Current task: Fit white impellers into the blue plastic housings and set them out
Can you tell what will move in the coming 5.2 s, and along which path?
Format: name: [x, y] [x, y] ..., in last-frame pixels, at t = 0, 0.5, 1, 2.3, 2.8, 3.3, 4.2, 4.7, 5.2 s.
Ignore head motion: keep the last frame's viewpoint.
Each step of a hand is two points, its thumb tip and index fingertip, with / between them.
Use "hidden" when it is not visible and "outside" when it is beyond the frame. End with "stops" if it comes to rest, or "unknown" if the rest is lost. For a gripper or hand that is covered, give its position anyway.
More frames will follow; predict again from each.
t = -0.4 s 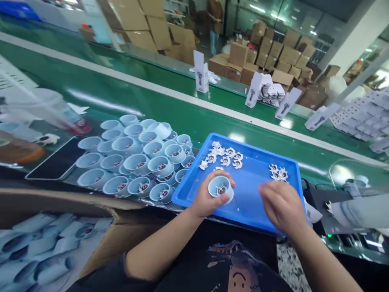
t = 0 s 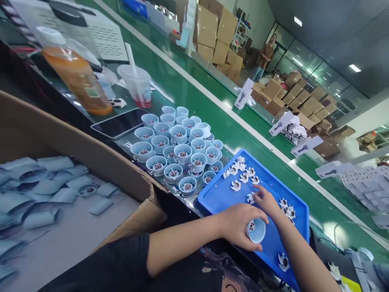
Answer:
translucent applicator bottle with green cap: [371, 274] [371, 274] [371, 274] hidden hidden [373, 250] [380, 263] [383, 270] [383, 270]
light blue plastic housing: [256, 230] [253, 252] [258, 213] [300, 187] stops
light blue plastic housing: hidden hidden hidden hidden [227, 151] [280, 248] [253, 219] [243, 228] [246, 230]
white impeller: [251, 198] [250, 203] [270, 216] hidden hidden hidden hidden hidden hidden
white impeller: [244, 178] [244, 178] [244, 178] [244, 178] [244, 178] [244, 178] [244, 178] [241, 178] [253, 208]
left hand: [262, 252]/[267, 224] [259, 274]/[267, 253] [244, 223]/[253, 205] [241, 165]/[244, 163] [222, 157]/[226, 147] [284, 273]/[289, 239] [250, 231]/[258, 211] [241, 244]/[251, 224] [241, 246]/[253, 228]
right hand: [252, 193]/[253, 188] [248, 206]/[248, 201] [269, 213]/[261, 209] unknown

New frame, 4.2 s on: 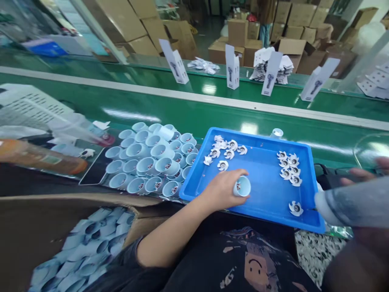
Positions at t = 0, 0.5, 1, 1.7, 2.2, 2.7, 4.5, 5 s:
light blue plastic housing: [242, 187] [237, 198] [240, 199] [227, 184] [254, 200] [265, 212] [325, 152] [325, 152]
white impeller: [229, 154] [229, 153] [254, 172] [250, 175] [271, 193] hidden hidden hidden
left hand: [247, 197]/[249, 176] [246, 208]/[250, 189] [246, 210]/[253, 191] [238, 191]/[234, 169] [259, 207]/[259, 187] [264, 204]/[272, 190] [155, 156]/[174, 141] [163, 151]/[168, 141]

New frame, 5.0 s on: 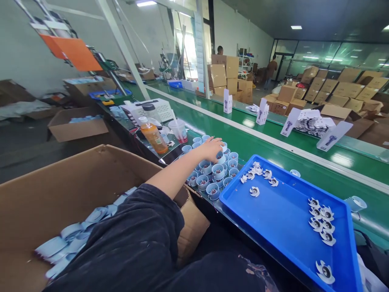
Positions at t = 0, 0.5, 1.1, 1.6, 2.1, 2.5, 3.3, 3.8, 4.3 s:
light blue plastic housing: [218, 154] [290, 200] [318, 284] [313, 276] [235, 188] [242, 191] [246, 194] [245, 195] [241, 192]
white impeller: [254, 191] [254, 191] [254, 191] [254, 191] [254, 191] [257, 191] [267, 226] [275, 214] hidden
left hand: [215, 162]/[221, 156] [293, 218]/[300, 194] outside/[329, 284] outside/[323, 258] [245, 191]/[235, 178] [251, 198]/[245, 184] [254, 203]/[250, 186] [253, 202]/[249, 186] [248, 199]/[244, 183]

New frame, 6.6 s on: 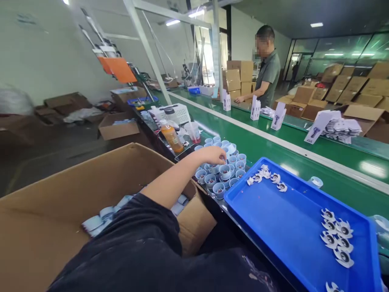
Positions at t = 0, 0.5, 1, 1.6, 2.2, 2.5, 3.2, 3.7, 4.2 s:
light blue plastic housing: [225, 172] [226, 171] [292, 230] outside [285, 232] [273, 241] [278, 234] [273, 230] [274, 245]
white impeller: hidden hidden hidden hidden hidden hidden [270, 176] [296, 232] hidden
left hand: [224, 165]/[225, 163] [224, 178]/[228, 169] [283, 245]/[303, 230] outside [290, 255]/[296, 228] [273, 259]/[283, 237] [279, 259]/[292, 232] [272, 242]/[285, 226] [282, 248]/[285, 237]

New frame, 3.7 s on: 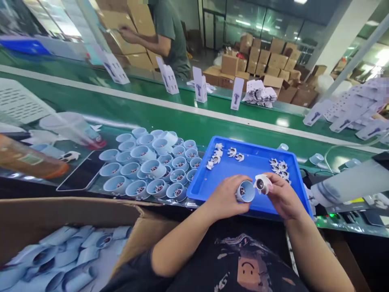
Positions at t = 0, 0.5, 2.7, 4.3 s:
translucent applicator bottle with green cap: [356, 181] [356, 181] [353, 181] [348, 185]
light blue plastic housing: [246, 192] [250, 203] hidden hidden
light blue plastic housing: hidden hidden [191, 115] [244, 192]
left hand: [247, 202]/[253, 184] [256, 201]/[256, 192] [207, 123]/[189, 103] [250, 202]/[249, 185]
right hand: [265, 186]/[258, 182] [251, 202]/[248, 199] [355, 177]/[359, 163] unknown

